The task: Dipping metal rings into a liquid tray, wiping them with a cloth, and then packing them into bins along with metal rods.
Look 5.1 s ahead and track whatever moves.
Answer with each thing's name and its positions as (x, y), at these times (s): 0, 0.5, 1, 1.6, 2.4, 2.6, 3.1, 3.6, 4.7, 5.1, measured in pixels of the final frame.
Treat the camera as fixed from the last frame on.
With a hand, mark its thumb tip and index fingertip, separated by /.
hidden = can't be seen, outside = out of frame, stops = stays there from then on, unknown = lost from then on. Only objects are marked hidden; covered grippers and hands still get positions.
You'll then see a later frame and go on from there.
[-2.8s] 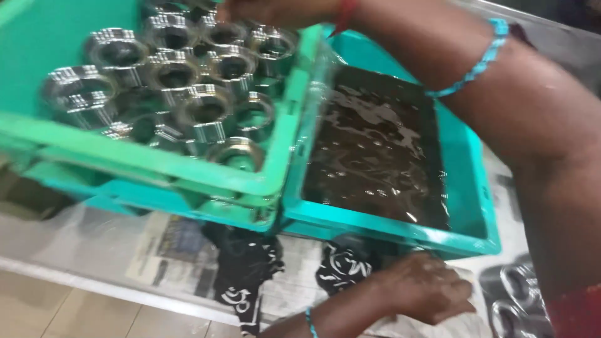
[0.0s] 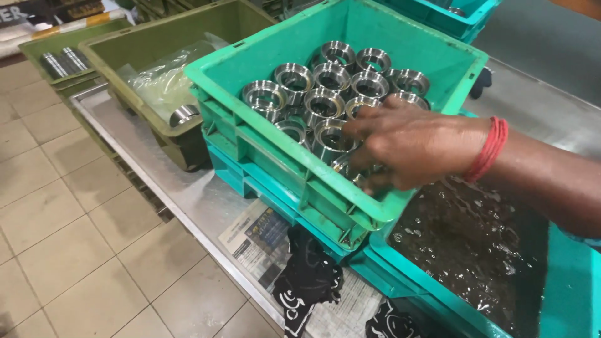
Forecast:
shiny steel ring: (351, 169) (338, 171) (400, 152) hidden hidden hidden hidden hidden (396, 159) (396, 159)
bunch of three steel rings: hidden hidden hidden outside outside outside outside outside outside (515, 291)
right hand: (369, 187)/(354, 172) (349, 188)/(323, 173) (424, 145)/(393, 135) outside outside outside outside outside outside (527, 300)/(491, 274)

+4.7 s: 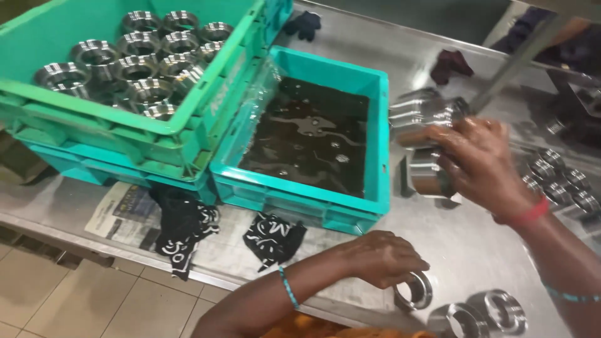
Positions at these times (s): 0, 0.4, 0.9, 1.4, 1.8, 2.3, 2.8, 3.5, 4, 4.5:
bunch of three steel rings: (427, 136) (336, 158) hidden hidden hidden hidden hidden hidden hidden hidden
bunch of three steel rings: (460, 309) (460, 309) (460, 309) (460, 309) (461, 304) (432, 282) (461, 239) (347, 173) (351, 166) (368, 141)
left hand: (409, 281)/(423, 269) (409, 278)/(419, 262) (405, 279)/(412, 263) (401, 275)/(412, 260) (404, 274)/(413, 259) (399, 272)/(405, 257) (408, 265)/(414, 248) (411, 272)/(404, 262) (413, 268)/(405, 261) (414, 266)/(405, 259)
right hand: (442, 158)/(432, 129) (352, 164)/(329, 157) (336, 123)/(324, 121) (424, 172)/(420, 154) (494, 318)/(499, 293) (439, 319)/(412, 290) (473, 262)/(458, 232) (365, 173)/(343, 182) (360, 164)/(331, 168) (376, 141)/(353, 140)

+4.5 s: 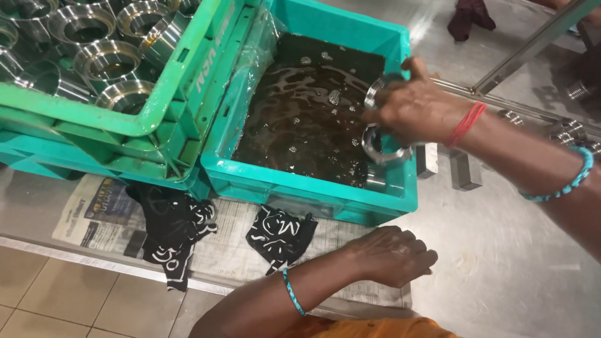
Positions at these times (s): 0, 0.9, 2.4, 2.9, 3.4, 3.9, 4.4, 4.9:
bunch of three steel rings: (383, 130) (363, 130) (342, 103) (328, 77) (310, 45) (374, 121) (376, 105) (373, 86)
left hand: (429, 274)/(417, 263) (429, 276)/(417, 265) (429, 277)/(418, 264) (431, 283)/(424, 270) (426, 271)/(431, 266) (434, 284)/(423, 276) (436, 285)/(423, 276) (432, 279)/(422, 270)
right hand: (393, 129)/(364, 126) (373, 124)/(346, 128) (341, 102)/(330, 86) (331, 60)/(324, 43) (322, 41)/(317, 23) (339, 58)/(326, 52) (386, 119)/(370, 98) (364, 65)/(362, 58)

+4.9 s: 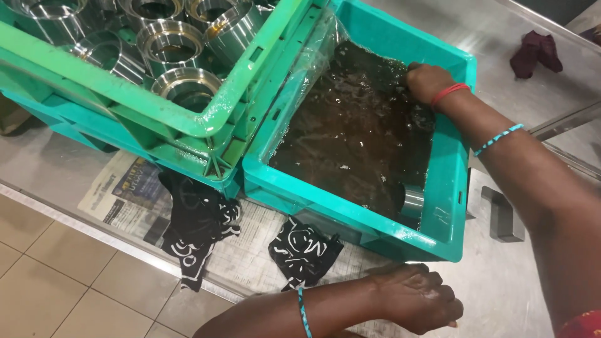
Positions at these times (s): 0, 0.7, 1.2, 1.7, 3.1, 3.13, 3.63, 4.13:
bunch of three steel rings: (417, 109) (410, 93) (408, 201) (406, 199) hidden hidden hidden hidden
left hand: (450, 325)/(440, 312) (448, 323)/(435, 308) (450, 330)/(436, 318) (446, 332)/(433, 316) (443, 322)/(429, 309) (442, 322)/(429, 309) outside/(437, 332) outside/(445, 337)
right hand: (412, 86)/(411, 79) (405, 99)/(406, 89) (400, 151)/(383, 145) (414, 211)/(404, 203) (367, 155)/(353, 147) (364, 156)/(356, 150) (492, 93)/(477, 78) (449, 151)/(459, 129)

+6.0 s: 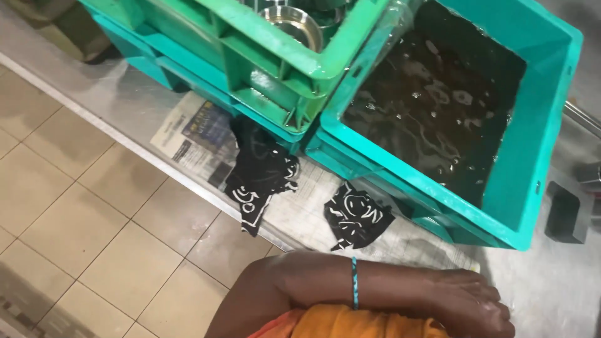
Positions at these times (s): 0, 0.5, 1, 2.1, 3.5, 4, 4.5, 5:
larger black cloth with white print: (260, 171) (260, 171) (265, 150) (519, 251) (504, 261) (558, 303) (488, 271) (279, 160)
left hand: (491, 337)/(497, 335) outside/(497, 332) (304, 187)/(298, 159) (569, 267)/(571, 223) (535, 260)/(550, 267) (576, 311)/(572, 260) (497, 248)/(511, 257) (310, 168)/(279, 139)

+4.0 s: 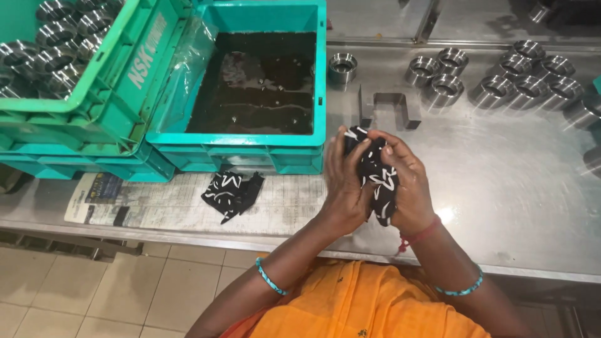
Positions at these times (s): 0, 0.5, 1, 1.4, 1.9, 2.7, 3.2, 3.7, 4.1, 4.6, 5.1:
larger black cloth with white print: (374, 174) (326, 182) (121, 187) (165, 192) (161, 198) stops
shiny steel ring: (343, 69) (343, 69) (343, 69) (342, 61) (346, 58) (386, 111) (385, 103) (382, 140) (400, 174) (405, 179) (377, 183)
shiny steel ring: (443, 91) (443, 91) (443, 91) (443, 91) (443, 91) (443, 91) (443, 91) (443, 91) (448, 90) (442, 144) (391, 123)
left hand: (366, 169)/(356, 139) (313, 161)/(345, 164) (141, 179)/(103, 171) (190, 199)/(156, 183) (179, 207)/(152, 192) (283, 217)/(277, 190) (285, 220)/(281, 198) (285, 218)/(281, 197) (324, 228)/(328, 208) (397, 221)/(406, 185) (372, 202)/(377, 195)
right hand: (390, 145)/(373, 134) (325, 194)/(323, 157) (365, 140)/(364, 117) (344, 89)/(340, 67) (346, 68)/(352, 60) (393, 131)/(387, 123) (367, 127)/(380, 117) (375, 158)/(383, 150) (437, 113)/(441, 96) (442, 154)/(438, 145) (392, 139)/(387, 129)

